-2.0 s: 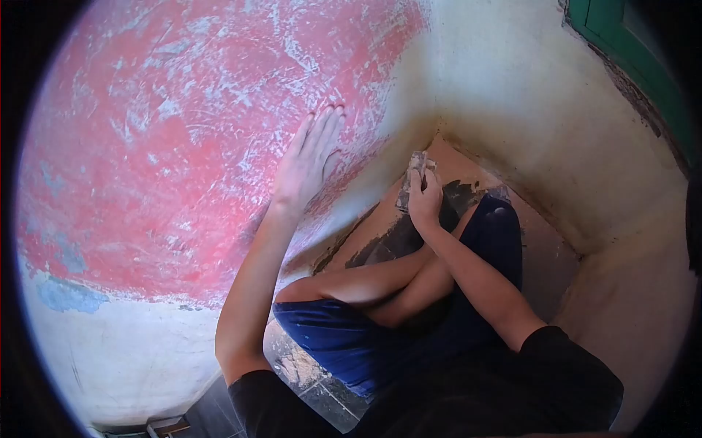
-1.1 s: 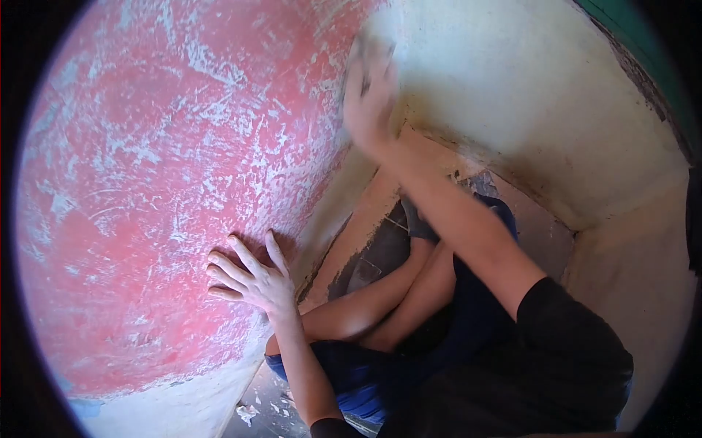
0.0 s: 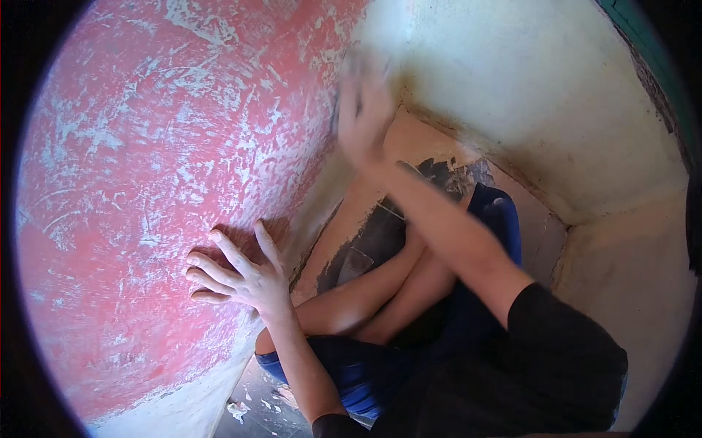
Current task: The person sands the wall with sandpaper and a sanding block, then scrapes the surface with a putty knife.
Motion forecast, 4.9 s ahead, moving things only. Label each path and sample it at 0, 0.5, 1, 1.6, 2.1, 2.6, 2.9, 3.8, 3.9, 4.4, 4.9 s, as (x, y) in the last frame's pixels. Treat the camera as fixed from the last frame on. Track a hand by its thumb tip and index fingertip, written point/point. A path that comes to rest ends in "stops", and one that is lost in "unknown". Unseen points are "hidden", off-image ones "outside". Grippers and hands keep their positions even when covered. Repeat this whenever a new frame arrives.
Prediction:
folded dusty sandpaper: (362, 77) (353, 120) (349, 130) (351, 138) (367, 98) (377, 22) (355, 122) (367, 101) (368, 99) (377, 58) (386, 19)
right hand: (351, 76)/(354, 60) (343, 129)/(352, 104) (337, 136)/(343, 111) (344, 138)/(355, 115) (353, 99)/(365, 75) (383, 5)/outside (346, 116)/(348, 98) (382, 16)/outside (353, 100)/(366, 75) outside (378, 5)/outside

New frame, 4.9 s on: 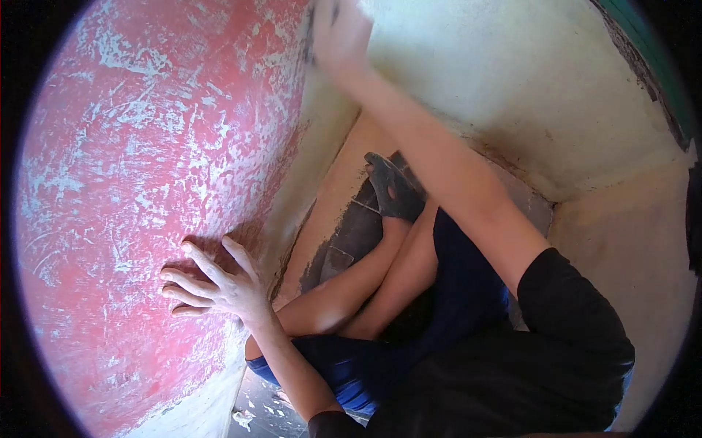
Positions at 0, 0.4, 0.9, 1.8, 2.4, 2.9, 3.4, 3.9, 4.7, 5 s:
folded dusty sandpaper: (332, 13) (311, 116) (327, 74) outside (322, 64) (308, 118) (296, 100) (322, 24) (273, 89) (290, 64)
right hand: (321, 0)/outside (301, 112)/(308, 84) (304, 86)/(317, 53) outside outside (295, 125)/(302, 93) (285, 115)/(292, 83) (297, 48)/(314, 14) (265, 106)/(263, 81) outside

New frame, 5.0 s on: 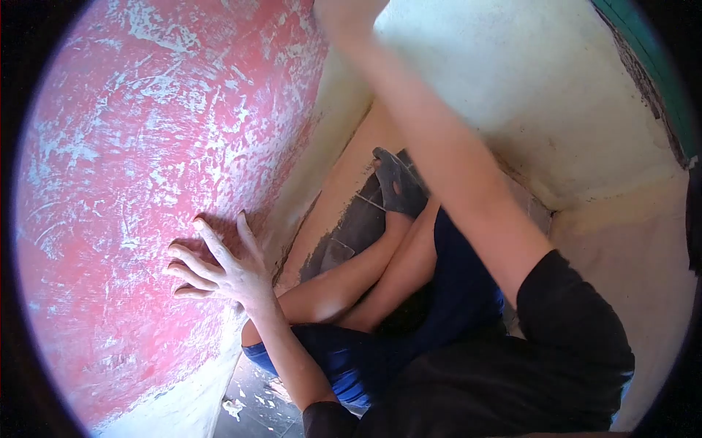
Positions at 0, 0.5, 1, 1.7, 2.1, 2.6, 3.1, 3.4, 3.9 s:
folded dusty sandpaper: (312, 56) (341, 25) (367, 0) outside (336, 107) (348, 70) (348, 62) (349, 57) (337, 109)
left hand: (242, 216)/(194, 218) (240, 216)/(194, 219) (239, 217)/(193, 220) (241, 233)/(229, 238) (245, 228)/(239, 235) (228, 229)/(231, 249) (228, 229)/(232, 248) (230, 234)/(232, 253) (234, 232)/(237, 252)
right hand: outside outside (347, 6)/outside (343, 14)/outside (322, 114)/(330, 87) (331, 76)/(341, 55) (346, 4)/outside (334, 65)/(347, 40) (322, 116)/(336, 86)

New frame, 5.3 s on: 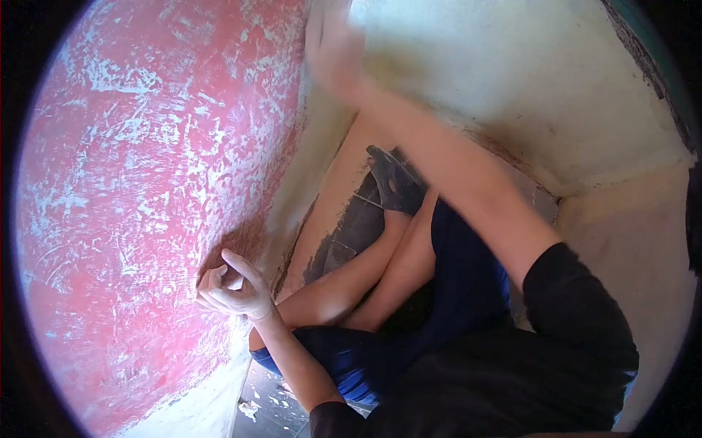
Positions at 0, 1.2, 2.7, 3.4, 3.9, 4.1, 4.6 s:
folded dusty sandpaper: hidden (325, 35) outside (322, 38) (322, 27) outside outside
left hand: (222, 250)/(224, 268) (224, 246)/(224, 264) (224, 242)/(224, 262) (229, 237)/(230, 255) (240, 235)/(242, 251) (251, 235)/(253, 251) (245, 229)/(246, 247)
right hand: (313, 21)/outside (310, 51)/(317, 18) (321, 2)/outside (309, 46)/(307, 24) (311, 42)/(303, 32) (319, 12)/outside outside

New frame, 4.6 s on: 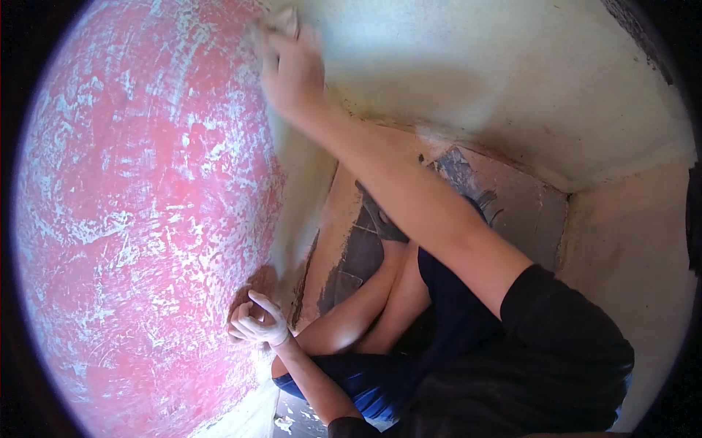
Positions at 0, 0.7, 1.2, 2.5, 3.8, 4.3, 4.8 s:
folded dusty sandpaper: (274, 28) (248, 81) (266, 39) hidden hidden hidden hidden
plaster-stained rectangular scraper blade: hidden hidden hidden (314, 255) (312, 271) (322, 234) (308, 143)
left hand: (246, 288)/(250, 302) (246, 289)/(248, 302) (245, 291)/(248, 304) (319, 272)/(313, 263) (301, 275)/(302, 265) (301, 271)/(300, 260) (304, 269)/(300, 262)
right hand: (266, 44)/(259, 36) (238, 109)/(228, 88) (254, 59)/(253, 58) (308, 253)/(306, 248) (301, 270)/(290, 262) (312, 210)/(306, 203) (308, 145)/(308, 118)

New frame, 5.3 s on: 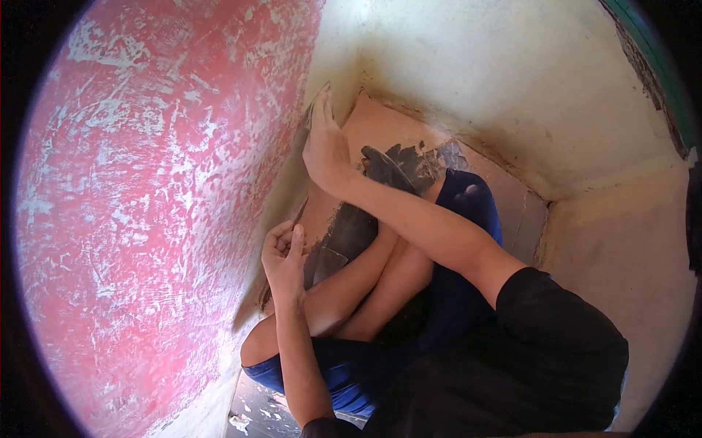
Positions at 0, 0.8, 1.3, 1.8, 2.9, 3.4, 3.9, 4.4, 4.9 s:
plaster-stained rectangular scraper blade: (316, 111) (328, 92) (314, 118) (331, 81) (340, 180) (314, 227) (313, 222) (312, 217) (333, 198)
plaster-stained rectangular scraper blade: (298, 215) (298, 219) (298, 216) (297, 219) (300, 225) (302, 232) (305, 239) (307, 237) (326, 231)
left hand: (300, 227)/(294, 224) (289, 230)/(284, 227) (292, 225)/(286, 223) (297, 230)/(291, 229) (303, 220)/(305, 215) (304, 225)/(317, 221) (308, 229)/(316, 225) (302, 229)/(312, 223) (316, 231)/(327, 226)
right hand: (318, 130)/(330, 86) (322, 118)/(343, 79) (325, 127)/(333, 91) (323, 84)/(340, 69) (320, 131)/(319, 146) (323, 188)/(304, 203) (315, 203)/(298, 210) (333, 225)/(306, 222) (340, 205)/(328, 194)

